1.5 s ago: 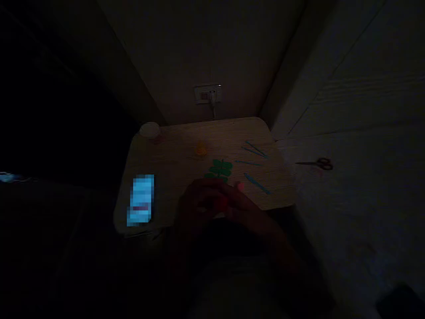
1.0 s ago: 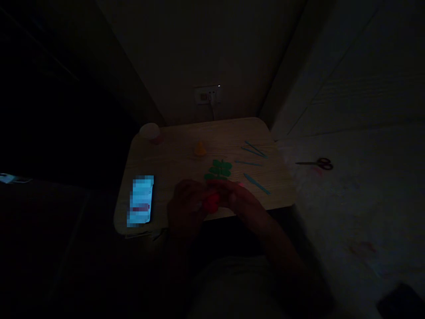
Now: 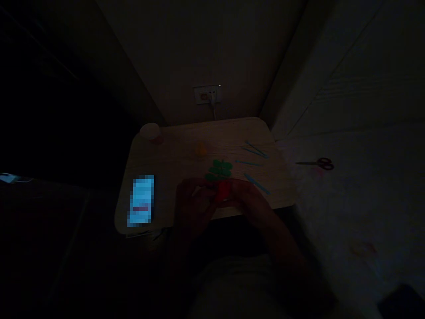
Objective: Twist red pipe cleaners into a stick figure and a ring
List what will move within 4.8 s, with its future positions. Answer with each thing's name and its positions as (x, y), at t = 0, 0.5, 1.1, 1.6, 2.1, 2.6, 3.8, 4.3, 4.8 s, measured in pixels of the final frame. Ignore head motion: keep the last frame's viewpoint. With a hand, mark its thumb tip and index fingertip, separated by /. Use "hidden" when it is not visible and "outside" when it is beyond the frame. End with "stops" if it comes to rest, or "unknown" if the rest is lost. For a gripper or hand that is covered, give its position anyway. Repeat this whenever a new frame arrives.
large red clay piece: (222, 191) (221, 201) (209, 205) (220, 198) (214, 199) (214, 202) (217, 200) (215, 205) (223, 197)
left hand: (218, 196)/(216, 194) (223, 205)/(226, 189) (215, 207)/(208, 203) (217, 207)/(223, 190) (218, 203)/(221, 188) (219, 205)/(212, 206) (220, 203)/(214, 204) (221, 201)/(223, 195) (218, 203)/(222, 190)
right hand: (230, 185)/(218, 186) (218, 202)/(221, 198) (219, 205)/(213, 199) (217, 199)/(211, 198) (218, 197)/(211, 194) (202, 213)/(207, 211) (223, 209)/(217, 201) (211, 207)/(212, 208) (219, 192)/(214, 203)

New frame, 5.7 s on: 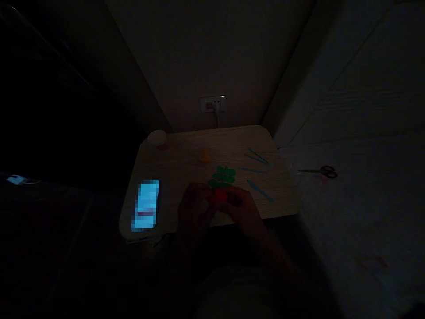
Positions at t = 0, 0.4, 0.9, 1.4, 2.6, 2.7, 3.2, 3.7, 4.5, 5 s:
large red clay piece: (218, 196) (220, 191) (214, 197) (212, 205) (223, 202) (223, 202) (213, 194) (218, 195) (221, 192) (227, 196)
left hand: (218, 199)/(214, 198) (223, 200)/(223, 180) (213, 204)/(217, 190) (221, 201)/(217, 204) (233, 217)/(232, 194) (233, 216)/(231, 194) (216, 198)/(217, 188) (218, 192)/(219, 197) (220, 194)/(220, 195) (224, 199)/(222, 207)
right hand: (211, 204)/(213, 196) (215, 196)/(216, 194) (214, 200)/(210, 200) (212, 202)/(207, 207) (214, 203)/(221, 205) (213, 204)/(216, 203) (219, 196)/(221, 190) (218, 195)/(222, 198) (225, 189)/(233, 192) (218, 199)/(216, 189)

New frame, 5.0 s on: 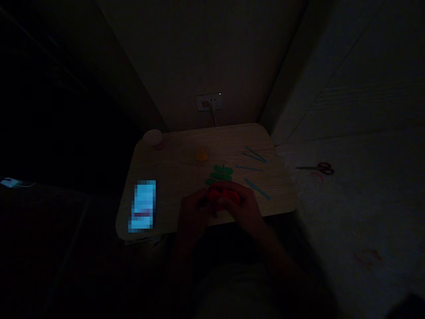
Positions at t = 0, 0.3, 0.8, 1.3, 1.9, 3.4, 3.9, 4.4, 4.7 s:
large red clay piece: (224, 195) (229, 196) (240, 192) (250, 188) (254, 184) hidden hidden hidden hidden
purple clay vegetable with green leaves: (220, 175) (220, 175) (220, 175) (218, 180) (215, 156) (219, 159) stops
left hand: (221, 198)/(219, 206) (231, 203)/(227, 206) (219, 194)/(219, 199) (211, 196)/(209, 192) (211, 159)/(207, 152) unknown
right hand: (215, 198)/(212, 188) (234, 180)/(226, 199) (254, 166)/(253, 192) (255, 170)/(246, 173) (256, 169)/(252, 178) unknown

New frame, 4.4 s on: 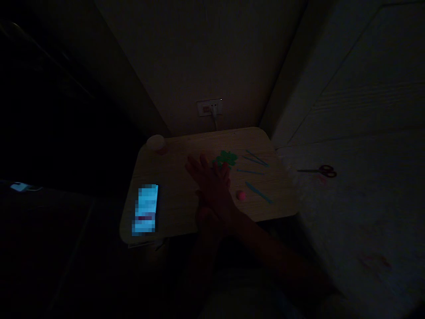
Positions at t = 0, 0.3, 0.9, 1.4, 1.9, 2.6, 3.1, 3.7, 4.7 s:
large red clay piece: hidden hidden hidden (210, 188) (226, 187) (213, 194) (213, 192) (213, 198) (217, 197)
left hand: (210, 182)/(219, 166) (206, 193)/(224, 182) (183, 188)/(192, 216) (180, 187)/(209, 176) (205, 190)/(216, 176) (215, 194)/(209, 191) (212, 193)/(207, 191) (204, 189)/(212, 190) (220, 199)/(217, 201)
right hand: (176, 207)/(179, 168) (215, 167)/(212, 147) (224, 184)/(221, 191) (211, 199)/(210, 181) (225, 184)/(225, 195) (213, 200)/(217, 196) (215, 193)/(219, 196) (217, 199)/(212, 197) (216, 202)/(212, 198)

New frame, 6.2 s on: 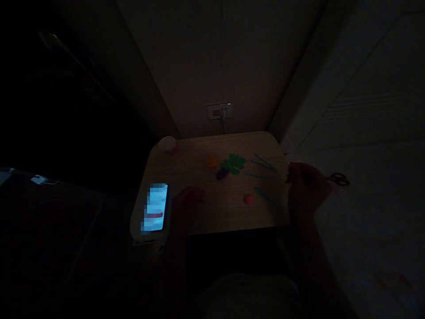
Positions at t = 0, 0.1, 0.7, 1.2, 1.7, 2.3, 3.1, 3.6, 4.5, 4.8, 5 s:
small red clay piece: (292, 167) (272, 170) (247, 189) (231, 194) (213, 191) (219, 189) (223, 195) (228, 197) (223, 197) (216, 194) (223, 190)
left hand: (202, 191)/(204, 198) (203, 190)/(205, 191) (206, 194)/(200, 183) (233, 199)/(235, 189) (214, 187)/(212, 188) (219, 189)/(225, 185) (224, 193)/(227, 204) (229, 193)/(235, 197) (229, 195)/(226, 194) (214, 186)/(223, 192) (225, 190)/(222, 186)
right hand: (286, 166)/(285, 168) (273, 168)/(272, 168) (242, 188)/(243, 190) (232, 192)/(227, 176) (237, 191)/(232, 177) (240, 185)/(233, 178) (229, 195)/(223, 183) (228, 200)/(224, 197) (244, 189)/(237, 186) (247, 187)/(239, 188) (248, 187)/(239, 189)

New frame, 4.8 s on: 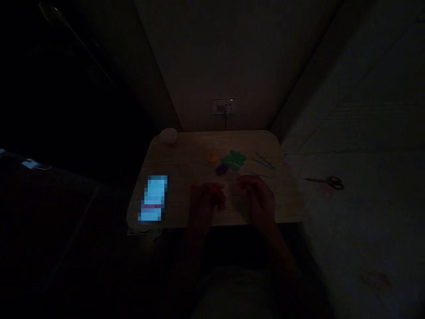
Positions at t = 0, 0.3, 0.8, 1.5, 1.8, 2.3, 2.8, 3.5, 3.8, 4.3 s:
small red clay piece: (216, 189) (223, 185) hidden hidden hidden hidden (230, 194) (227, 199) hidden hidden
left hand: (215, 181)/(222, 187) (225, 185)/(222, 181) unknown
right hand: (247, 184)/(239, 184) (248, 184)/(239, 186) (228, 187)/(231, 158) (205, 219)/(208, 176) (205, 205)/(206, 169) (222, 199)/(223, 168) (229, 196)/(223, 188) (229, 203)/(221, 197) (224, 206)/(216, 202) (222, 200)/(216, 195)

